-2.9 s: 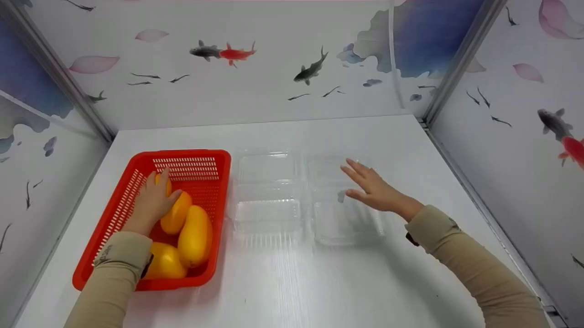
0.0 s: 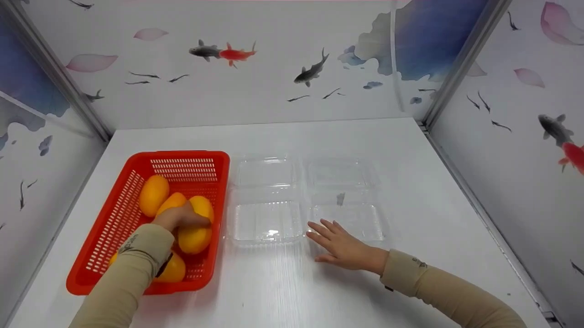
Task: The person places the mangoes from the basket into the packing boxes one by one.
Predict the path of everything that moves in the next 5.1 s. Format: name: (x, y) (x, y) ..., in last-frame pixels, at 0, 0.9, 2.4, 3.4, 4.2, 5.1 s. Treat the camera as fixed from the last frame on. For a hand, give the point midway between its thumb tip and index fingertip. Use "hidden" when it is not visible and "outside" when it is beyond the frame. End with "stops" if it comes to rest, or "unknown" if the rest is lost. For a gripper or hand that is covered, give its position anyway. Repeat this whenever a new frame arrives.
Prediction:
large yellow mango: hidden (228, 184) (287, 209) (285, 216) (281, 217) (277, 218)

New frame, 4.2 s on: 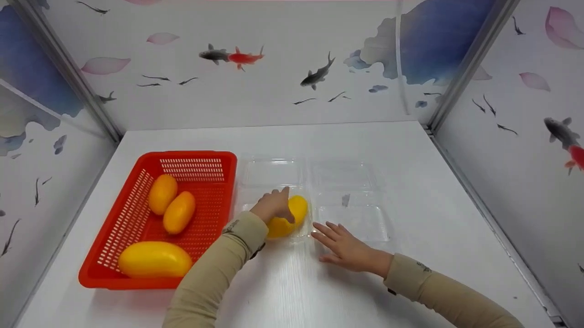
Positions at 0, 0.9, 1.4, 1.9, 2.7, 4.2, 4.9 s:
small orange mango: (179, 212) (179, 212) (179, 212) (184, 207) (185, 208) (224, 173) (261, 189)
left hand: (295, 205) (227, 159) (191, 187) (191, 201) (194, 205) (235, 168) (273, 185)

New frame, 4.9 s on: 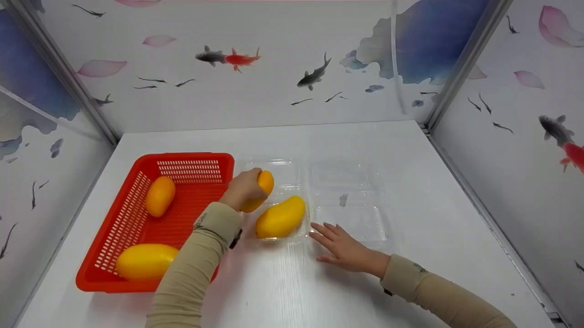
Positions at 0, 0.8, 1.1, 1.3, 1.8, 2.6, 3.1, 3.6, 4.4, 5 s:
small orange mango: (258, 190) (258, 205) (258, 207) (258, 207) (257, 208) stops
left hand: (270, 186) (264, 202) (263, 205) (263, 206) (261, 207) (267, 225) (254, 229) (254, 229) (255, 226) (252, 220)

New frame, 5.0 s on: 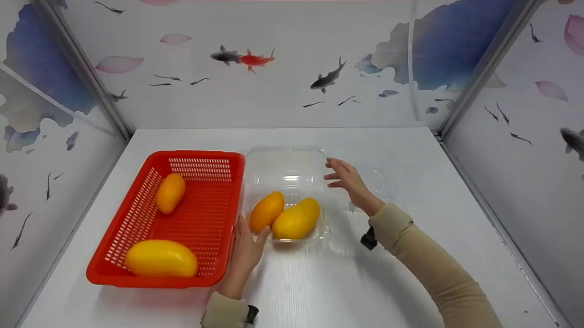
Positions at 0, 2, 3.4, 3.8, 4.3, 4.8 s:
large yellow mango: (297, 220) (297, 220) (301, 215) (298, 196) (296, 166) (294, 152)
small orange mango: (266, 211) (266, 211) (268, 210) (266, 195) (267, 163) (266, 150)
clear plastic clamshell box: (287, 200) (285, 214) (285, 212) (285, 195) (282, 162) (281, 149)
right hand: (332, 163) (332, 234) (385, 208) (397, 203) (397, 205) (397, 201)

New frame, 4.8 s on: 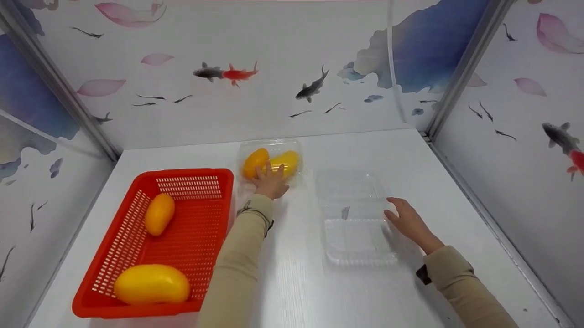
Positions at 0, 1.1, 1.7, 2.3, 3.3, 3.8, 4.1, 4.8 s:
clear plastic clamshell box: (354, 216) (350, 218) (351, 219) (335, 214) (291, 214) (288, 214) (289, 215) (289, 221)
left hand: (290, 176) (192, 171) (172, 198) (169, 211) stops
right hand: (389, 206) (387, 201) (388, 204) (374, 204) (332, 199) (329, 202) (331, 210) (332, 231)

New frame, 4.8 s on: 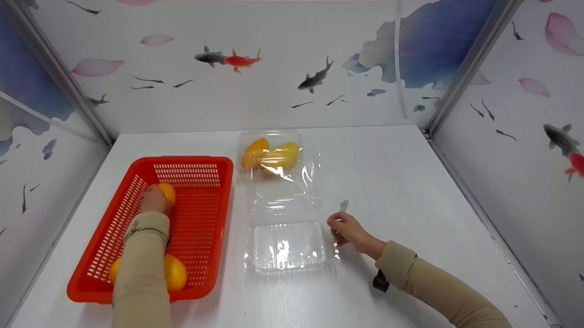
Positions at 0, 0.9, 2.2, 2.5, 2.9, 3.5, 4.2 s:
small orange mango: (162, 200) (167, 198) (232, 189) (257, 200) (284, 213) (300, 234) (303, 240)
left hand: (168, 195) (177, 193) (241, 182) (268, 192) (293, 205) (312, 228) (315, 235)

